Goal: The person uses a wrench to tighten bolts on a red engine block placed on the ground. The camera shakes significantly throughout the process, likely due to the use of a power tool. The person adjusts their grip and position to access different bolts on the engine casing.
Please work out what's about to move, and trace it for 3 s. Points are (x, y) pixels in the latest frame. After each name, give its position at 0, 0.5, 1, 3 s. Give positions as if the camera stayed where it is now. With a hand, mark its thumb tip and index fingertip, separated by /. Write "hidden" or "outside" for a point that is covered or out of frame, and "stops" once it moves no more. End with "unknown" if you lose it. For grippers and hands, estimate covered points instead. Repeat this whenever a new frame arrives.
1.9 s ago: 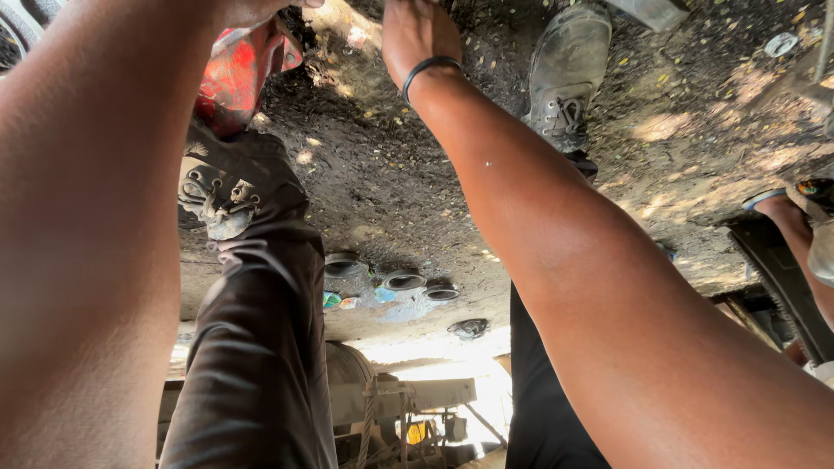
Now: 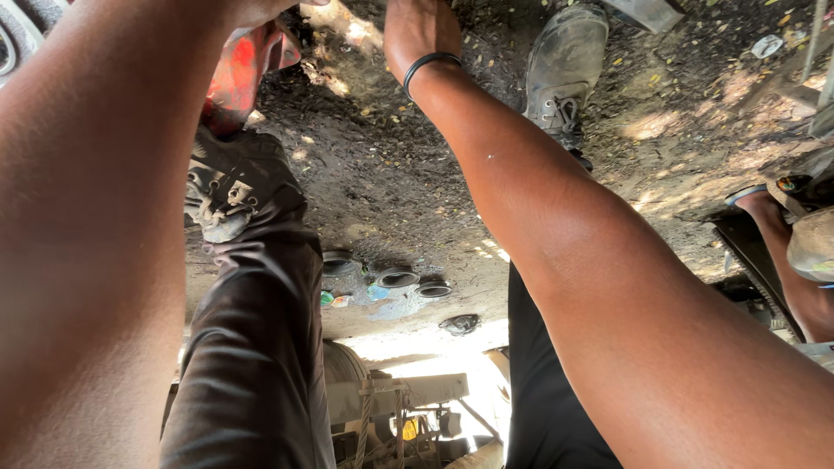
silver offset ring wrench: hidden hidden (413, 26) (370, 63)
right hand: outside/(404, 18) outside/(399, 27) (421, 65)/(431, 56) (397, 135)/(409, 131)

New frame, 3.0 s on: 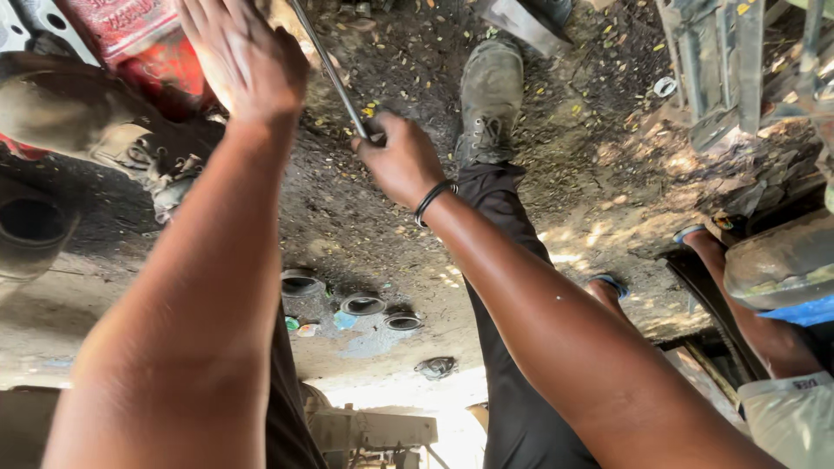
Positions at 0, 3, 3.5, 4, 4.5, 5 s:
silver offset ring wrench: (331, 73) (356, 91) (330, 40) (317, 67) (332, 87) (348, 58)
left hand: (267, 43)/outside outside (316, 10)/(361, 56) (309, 3)/(330, 35) outside unknown
right hand: (354, 139)/(367, 137) (370, 137)/(378, 142) (368, 119)/(377, 136) (317, 141)/(346, 168) (330, 141)/(349, 144) (367, 114)/(377, 112)

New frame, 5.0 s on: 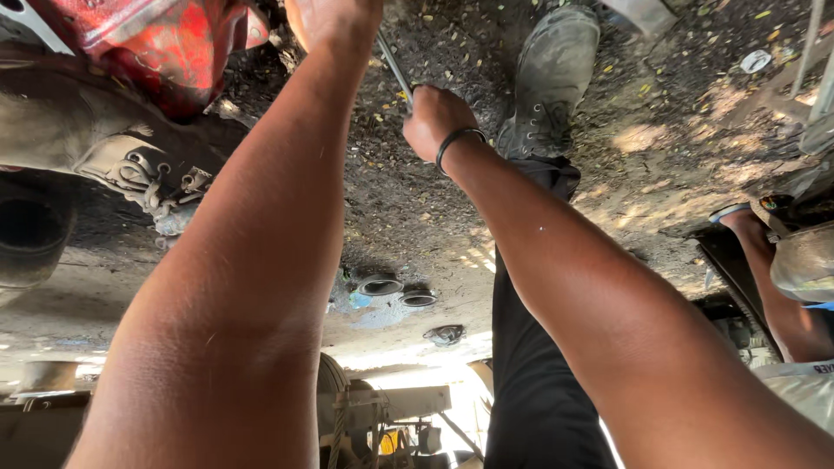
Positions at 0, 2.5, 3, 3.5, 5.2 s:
silver offset ring wrench: (394, 65) (409, 42) (404, 49) (409, 55) (416, 73)
right hand: (413, 125)/(422, 121) (442, 99)/(450, 94) (443, 109)/(454, 100) (435, 104)/(450, 100) (420, 142)/(450, 153)

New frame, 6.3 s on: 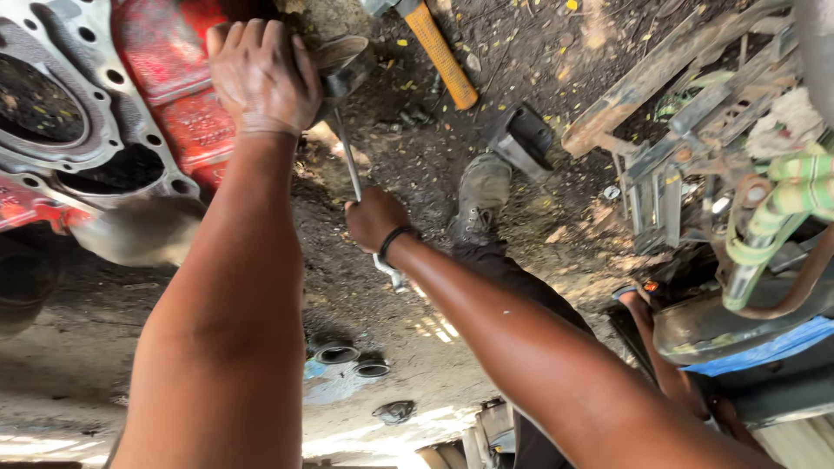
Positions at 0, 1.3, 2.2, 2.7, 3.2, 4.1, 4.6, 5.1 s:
silver offset ring wrench: (356, 182) (387, 204) (387, 204) (387, 204) (393, 172) (393, 140) (382, 124) (383, 124)
left hand: (288, 48)/(284, 54) outside outside outside outside (301, 3)/(284, 7) (301, 2)/(284, 4) outside
right hand: (349, 206)/(361, 220) (321, 267)/(314, 233) (307, 362)/(311, 323) (298, 447)/(292, 396) (374, 168)/(398, 152) (401, 166)/(401, 147) (394, 147)/(391, 132) (397, 150)/(392, 134)

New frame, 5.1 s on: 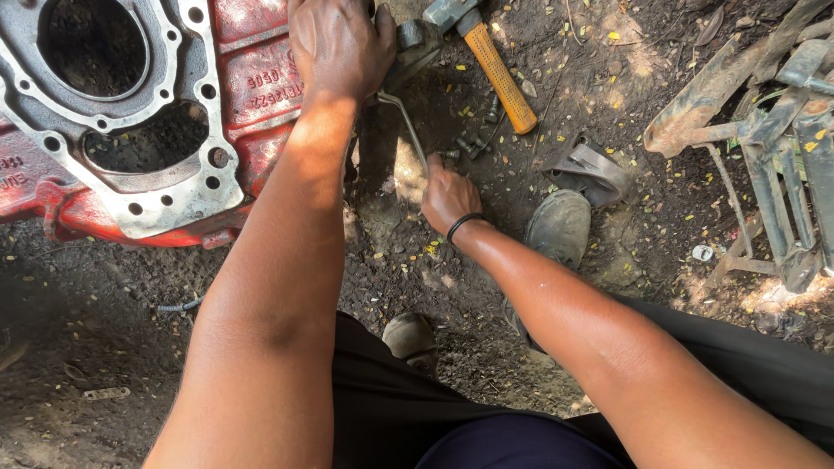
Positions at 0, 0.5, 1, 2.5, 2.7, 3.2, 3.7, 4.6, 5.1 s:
silver offset ring wrench: (426, 165) (425, 162) (427, 168) (427, 203) (424, 212) (411, 232) (432, 183) (432, 162) (443, 149)
right hand: (439, 187)/(435, 173) (434, 187)/(433, 170) (437, 190)/(434, 173) (429, 221)/(443, 253) (424, 242)/(443, 272) (395, 239)/(421, 259) (424, 165)/(429, 160) (435, 165)/(438, 152) (452, 158)/(450, 138)

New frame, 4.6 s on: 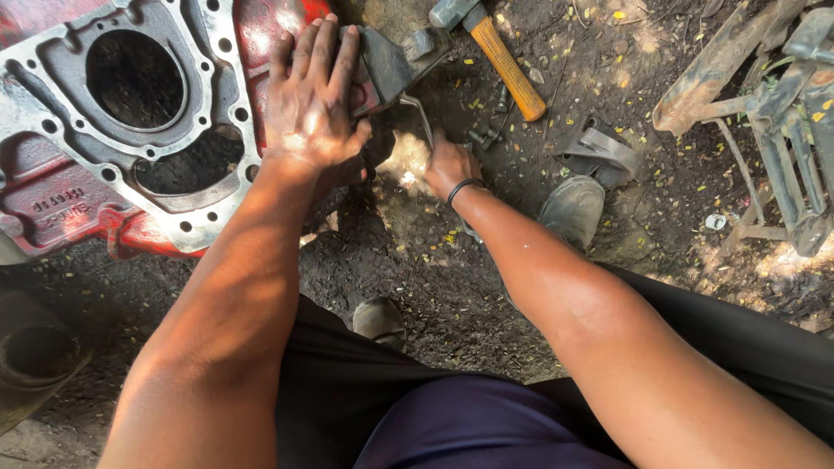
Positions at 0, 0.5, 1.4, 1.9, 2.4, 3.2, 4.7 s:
silver offset ring wrench: (434, 154) (443, 140) (439, 142) (448, 133) (446, 160) (444, 161) (439, 180)
left hand: (370, 123)/(346, 24) (370, 119)/(352, 27) (377, 118)/(353, 20) (373, 120)/(356, 20) (376, 123)/(357, 27) (378, 117)/(347, 23) (343, 111)/(312, 11)
right hand: (436, 156)/(438, 144) (452, 148)/(448, 129) (441, 153)/(443, 140) (456, 140)/(452, 126) (438, 155)/(439, 148) (428, 152)/(436, 160) (414, 177)/(420, 170)

